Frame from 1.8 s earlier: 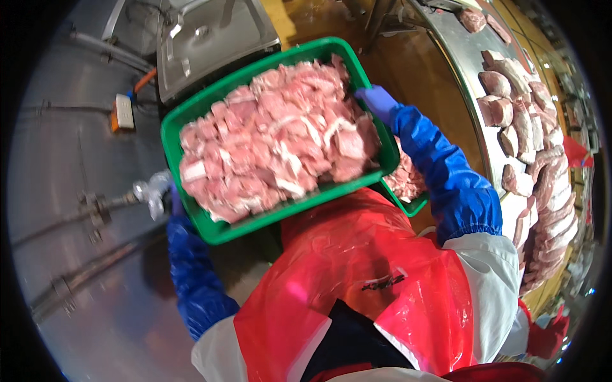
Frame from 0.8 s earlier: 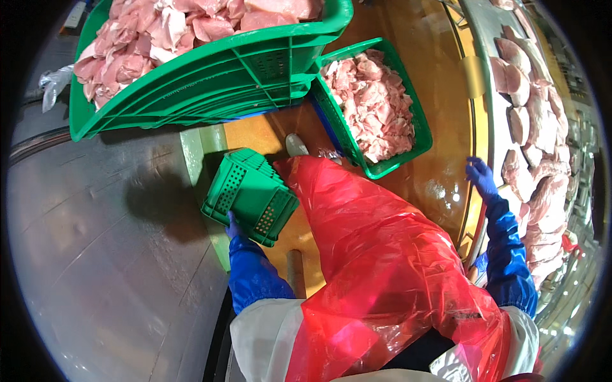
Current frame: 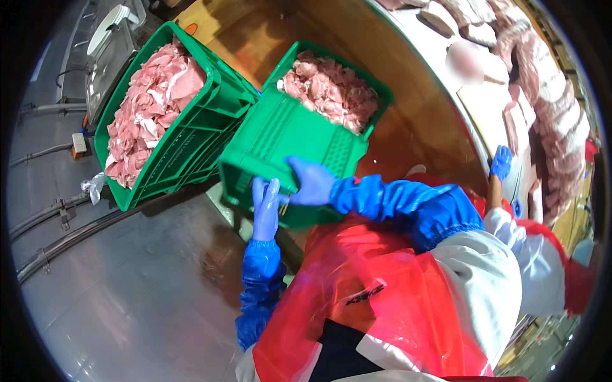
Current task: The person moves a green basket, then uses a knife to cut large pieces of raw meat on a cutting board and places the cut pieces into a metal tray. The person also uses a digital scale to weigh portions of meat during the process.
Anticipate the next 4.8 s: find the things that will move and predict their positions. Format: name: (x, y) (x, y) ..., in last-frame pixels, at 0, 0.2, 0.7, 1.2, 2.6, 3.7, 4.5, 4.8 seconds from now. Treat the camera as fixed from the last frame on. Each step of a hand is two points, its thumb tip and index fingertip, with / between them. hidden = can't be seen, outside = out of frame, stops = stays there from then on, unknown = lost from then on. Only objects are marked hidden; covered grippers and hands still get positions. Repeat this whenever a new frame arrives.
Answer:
green perforated plastic basket: (292, 153) (339, 145) (365, 130) (321, 98) (248, 14) (224, 1) outside outside
left hand: (276, 179)/(274, 171) (292, 187)/(285, 182) (312, 128)/(310, 122) (261, 86)/(256, 82) (259, 34)/(251, 32) (225, 10)/(221, 8) (218, 3)/(217, 3) (219, 0)/(217, 1)
right hand: (292, 200)/(286, 158) (381, 174)/(396, 142) (418, 174)/(422, 174) (379, 117)/(385, 115) (293, 8)/(308, 10) outside outside outside

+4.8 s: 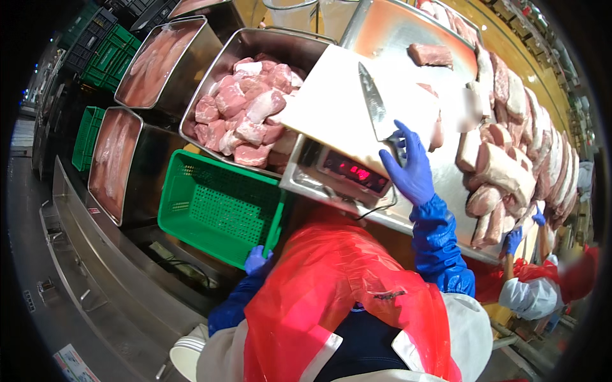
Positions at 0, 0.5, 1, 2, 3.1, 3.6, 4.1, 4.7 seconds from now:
green perforated plastic basket: (222, 210) (218, 184) stops
large black-handled knife: (382, 119) (395, 130) (408, 125) (465, 197) (429, 115) (448, 140) (395, 123) (370, 100)
large lean pork loin chunk: (435, 124) (435, 124) (435, 124) (413, 115) (397, 115) (384, 112) (384, 112) (390, 104)
left hand: (271, 251)/(261, 247) (256, 132)/(249, 126) (287, 112)/(282, 108) (418, 106)/(413, 95) (395, 95)/(395, 73) (324, 107)/(326, 96) (366, 156)/(368, 136) (363, 149)/(363, 144)
right hand: (377, 161)/(385, 133) (405, 163)/(409, 136) (416, 166)/(419, 146) (449, 232)/(459, 223) (405, 153)/(417, 138) (430, 157)/(434, 155) (402, 151)/(407, 128) (386, 126)/(381, 95)

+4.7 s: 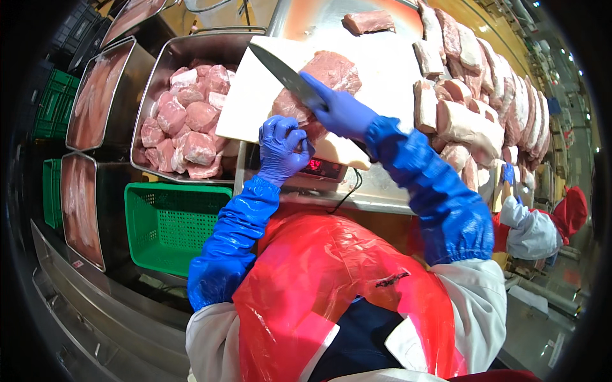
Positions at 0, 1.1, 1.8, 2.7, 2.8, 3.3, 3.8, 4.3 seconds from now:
large black-handled knife: (298, 86) (326, 135) (329, 125) (377, 125) (385, 126) (362, 117) (301, 110) (342, 109)
fatty pork end piece: hidden (286, 112) (267, 115) (155, 222) (154, 206) (149, 199) (142, 145) (102, 231)
left hand: (303, 139)/(301, 134) (289, 125)/(278, 107) (272, 141)/(264, 120) (144, 229)/(147, 213) (142, 222)/(145, 201) (131, 225)/(133, 197) (122, 174)/(134, 147) (112, 235)/(93, 236)
right hand: (320, 110)/(308, 77) (369, 186)/(339, 143) (369, 180)/(357, 136) (379, 164)/(390, 132) (384, 159)/(397, 128) (357, 146)/(376, 114) (311, 142)/(318, 107) (344, 142)/(357, 107)

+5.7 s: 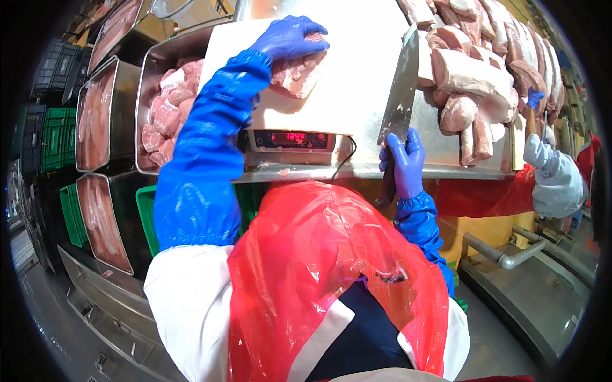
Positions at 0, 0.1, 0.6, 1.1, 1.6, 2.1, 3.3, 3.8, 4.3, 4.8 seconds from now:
large black-handled knife: (400, 105) (388, 108) (364, 51) (288, 65) (281, 88) (331, 136) hidden (348, 62) (296, 52) (353, 129)
large lean pork loin chunk: (298, 67) (287, 62) (285, 74) (272, 75) (289, 72) (292, 63) stops
thin pork slice: hidden hidden hidden hidden hidden (288, 102) (287, 165) (214, 210) stops
left hand: (324, 42)/(319, 29) (312, 34)/(301, 29) (268, 70)/(252, 51) (250, 94)/(245, 89) (268, 94)/(265, 90) (249, 97)/(242, 91) (258, 151)/(254, 153) (228, 106)/(214, 90) (268, 85)/(263, 79) (268, 79)/(263, 72)
right hand: (389, 136)/(389, 136) (378, 135)/(379, 136) (348, 57)/(348, 60) (292, 82)/(292, 56) (303, 119)/(295, 76) (389, 190)/(363, 153) (338, 124)/(302, 100) (338, 77)/(348, 53) (315, 92)/(314, 54) (399, 157)/(383, 122)

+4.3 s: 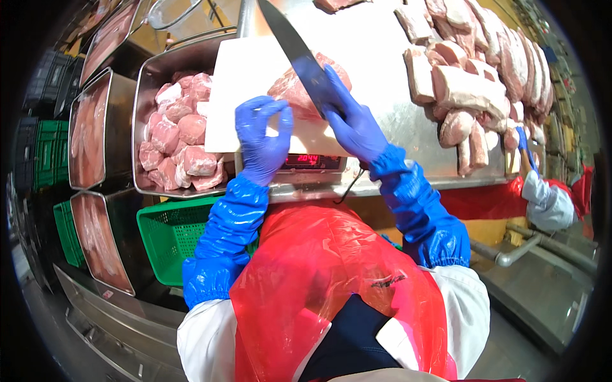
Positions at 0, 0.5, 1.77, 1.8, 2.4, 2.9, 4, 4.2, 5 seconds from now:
large black-handled knife: (311, 74) (367, 152) (305, 113) (299, 105) (382, 154) (346, 77) (344, 99) (271, 69) (309, 122)
thin pork slice: hidden hidden (279, 104) (279, 100) (179, 144) hidden hidden hidden hidden
left hand: (282, 109)/(278, 102) (282, 102)/(276, 95) (281, 110)/(273, 101) (281, 109)/(275, 101) (172, 168)/(167, 172) (272, 82)/(266, 68) (282, 105)/(270, 103) (281, 108)/(273, 106) (263, 105)/(257, 108)
right hand: (331, 116)/(329, 76) (410, 175)/(397, 145) (329, 151)/(314, 106) (328, 147)/(312, 103) (424, 177)/(402, 151) (335, 55)/(334, 54) (356, 145)/(362, 100) (307, 122)/(294, 80) (349, 171)/(324, 131)

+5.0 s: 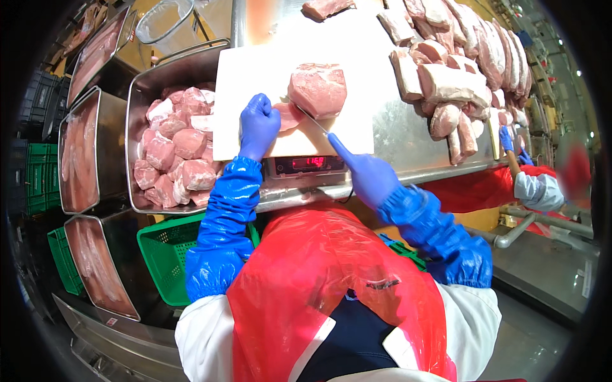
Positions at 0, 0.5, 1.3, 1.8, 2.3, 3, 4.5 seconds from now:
large black-handled knife: (318, 124) (398, 69) (334, 79) (355, 125) (264, 124) (411, 81) (478, 115)
large lean pork loin chunk: (318, 90) (318, 90) (315, 96) (308, 95) (300, 97) (235, 73) hidden
thin pork slice: (288, 117) (234, 243) (234, 243) (234, 243) (234, 243) hidden hidden
left hand: (271, 110)/(265, 114) (208, 244)/(198, 239) (319, 105)/(309, 83) (305, 108)/(301, 84) (167, 210)/(180, 203) (238, 97)/(224, 79) (371, 112)/(370, 111)
right hand: (358, 169)/(333, 132) (396, 83)/(390, 72) (349, 136)/(351, 96) (365, 139)/(362, 112) (298, 161)/(287, 121) (407, 107)/(402, 106) (480, 135)/(475, 130)

